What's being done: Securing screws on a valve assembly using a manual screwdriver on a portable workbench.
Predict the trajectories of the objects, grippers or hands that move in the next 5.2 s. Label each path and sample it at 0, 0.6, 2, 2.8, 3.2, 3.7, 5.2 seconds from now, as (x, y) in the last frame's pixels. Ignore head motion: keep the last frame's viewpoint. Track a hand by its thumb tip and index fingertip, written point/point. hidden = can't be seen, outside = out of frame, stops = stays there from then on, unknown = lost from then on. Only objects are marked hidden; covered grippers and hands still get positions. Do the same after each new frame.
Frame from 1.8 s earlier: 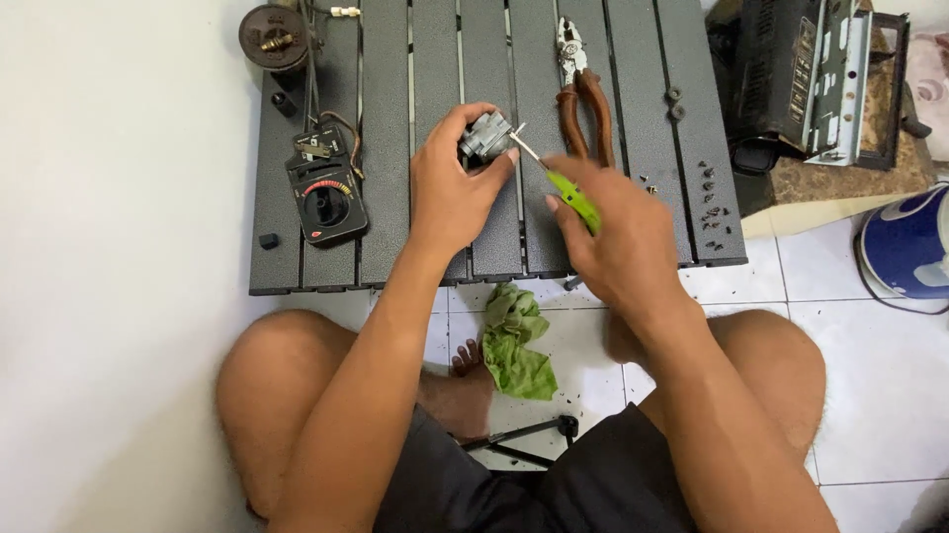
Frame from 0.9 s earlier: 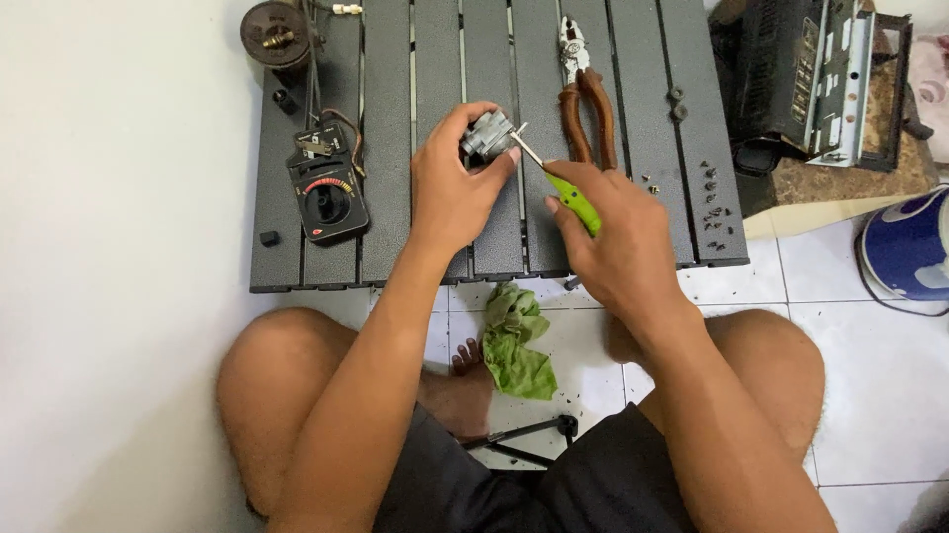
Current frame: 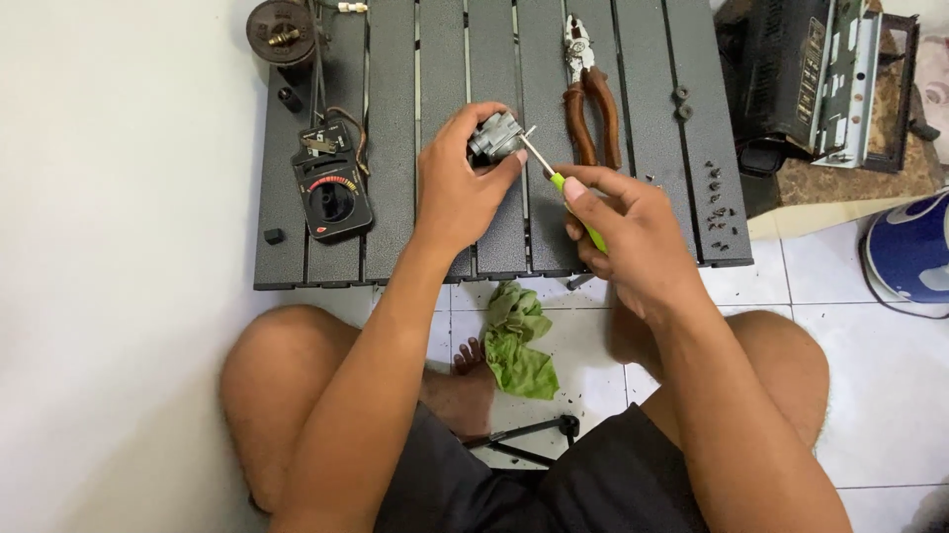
silver metal valve assembly: (497, 138) (497, 139) (491, 144) (505, 142) (560, 173) (556, 171) (536, 130)
green-handled screwdriver: (571, 194) (569, 194) (559, 197) (578, 232) (722, 184) (694, 185) (683, 177)
left hand: (521, 155)/(507, 113) (522, 151)/(510, 110) (493, 126)/(508, 121) (500, 120)/(513, 119) (557, 148)/(567, 147) (553, 147)/(562, 147) (508, 118)/(536, 122)
right hand: (567, 191)/(555, 170) (559, 190)/(545, 151) (553, 200)/(534, 166) (570, 232)/(558, 254) (682, 196)/(687, 184) (672, 194)/(678, 177) (630, 174)/(627, 186)

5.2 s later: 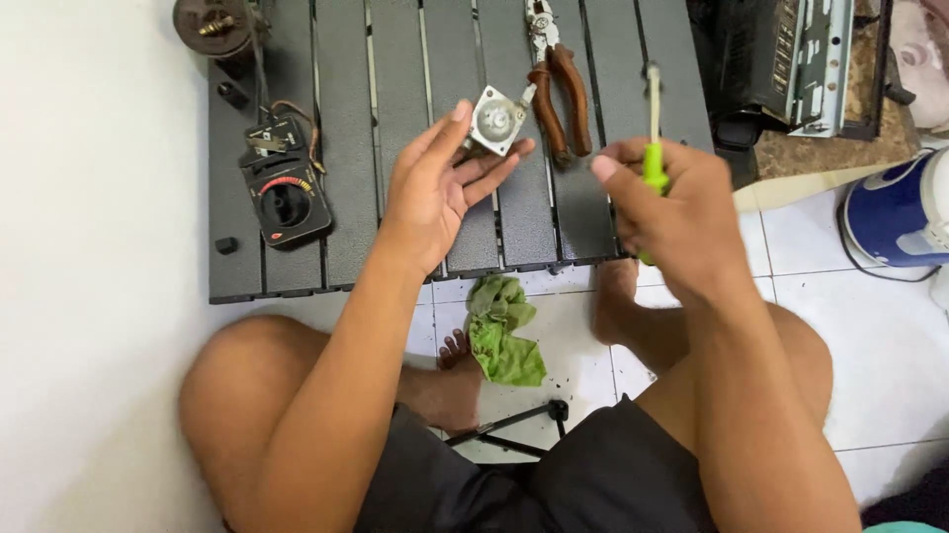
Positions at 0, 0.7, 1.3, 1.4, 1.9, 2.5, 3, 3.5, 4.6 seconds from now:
green-handled screwdriver: (654, 166) (563, 148) (546, 158) (547, 159) (540, 156) (533, 156) (519, 167) (518, 168) (589, 139)
left hand: (463, 110)/(497, 111) (460, 113)/(483, 101) (469, 114)/(483, 101) (469, 115)/(483, 104) (469, 119)/(483, 101) (462, 116)/(481, 102) (462, 118)/(478, 108) (459, 123)/(478, 108) (456, 111)/(496, 96)
right hand: (599, 165)/(597, 177) (512, 151)/(515, 152) (510, 150)/(515, 148) (511, 150)/(517, 150) (508, 151)/(517, 160) (504, 146)/(510, 144) (510, 157)/(511, 148) (504, 156)/(508, 148) (549, 124)/(538, 122)

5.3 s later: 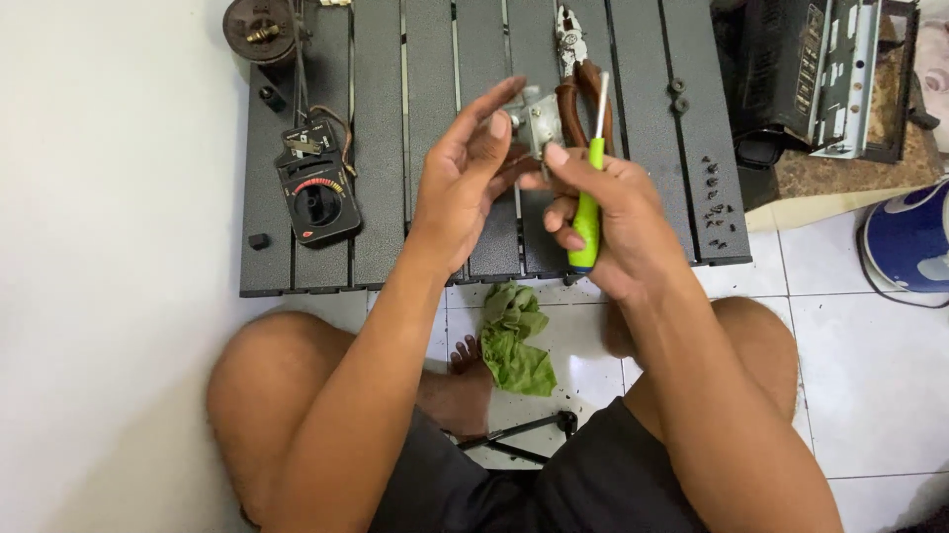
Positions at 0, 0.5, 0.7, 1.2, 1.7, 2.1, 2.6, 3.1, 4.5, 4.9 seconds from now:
silver metal valve assembly: (540, 123) (490, 121) (485, 118) (472, 121) (471, 119) (472, 116) (470, 116) (475, 117) stops
green-handled screwdriver: (593, 175) (561, 184) (565, 167) (548, 183) (546, 183) (548, 182) (550, 181) stops
left hand: (504, 128)/(519, 89) (514, 146)/(485, 100) (505, 137)/(479, 77) (501, 133)/(471, 86) (499, 134)/(472, 85) (493, 133)/(473, 81) (482, 117)/(476, 89) (487, 121)/(480, 88) (478, 115)/(480, 82) (481, 117)/(483, 83)
right hand: (547, 154)/(546, 162) (523, 179)/(521, 183) (542, 173)/(545, 157) (533, 187)/(526, 147) (531, 186)/(524, 147) (533, 186)/(527, 147) (536, 186)/(526, 146) stops

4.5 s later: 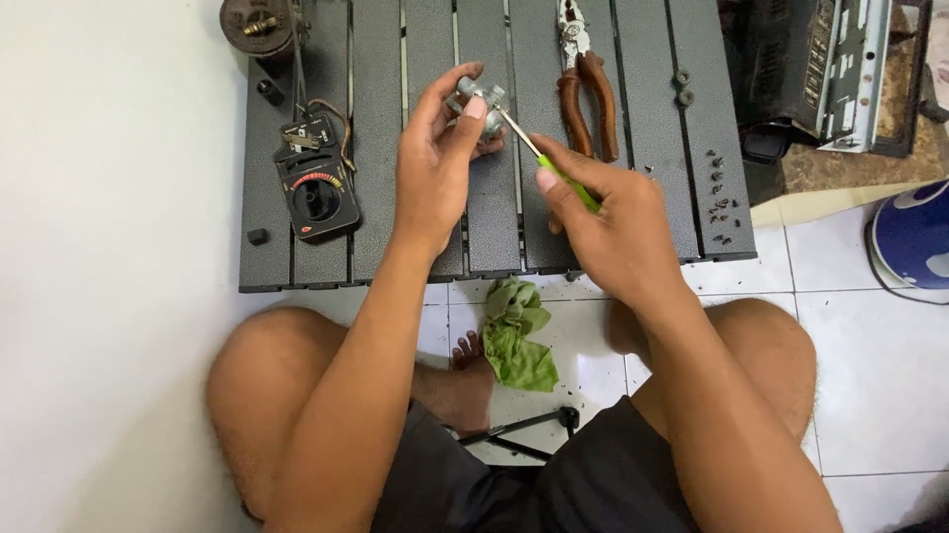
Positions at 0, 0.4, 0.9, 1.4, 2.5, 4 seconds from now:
right hand: (541, 176)/(530, 138) (542, 175)/(528, 138) (543, 179)/(550, 175) (547, 170)/(552, 184) (543, 176)/(563, 193) (548, 174)/(567, 202)

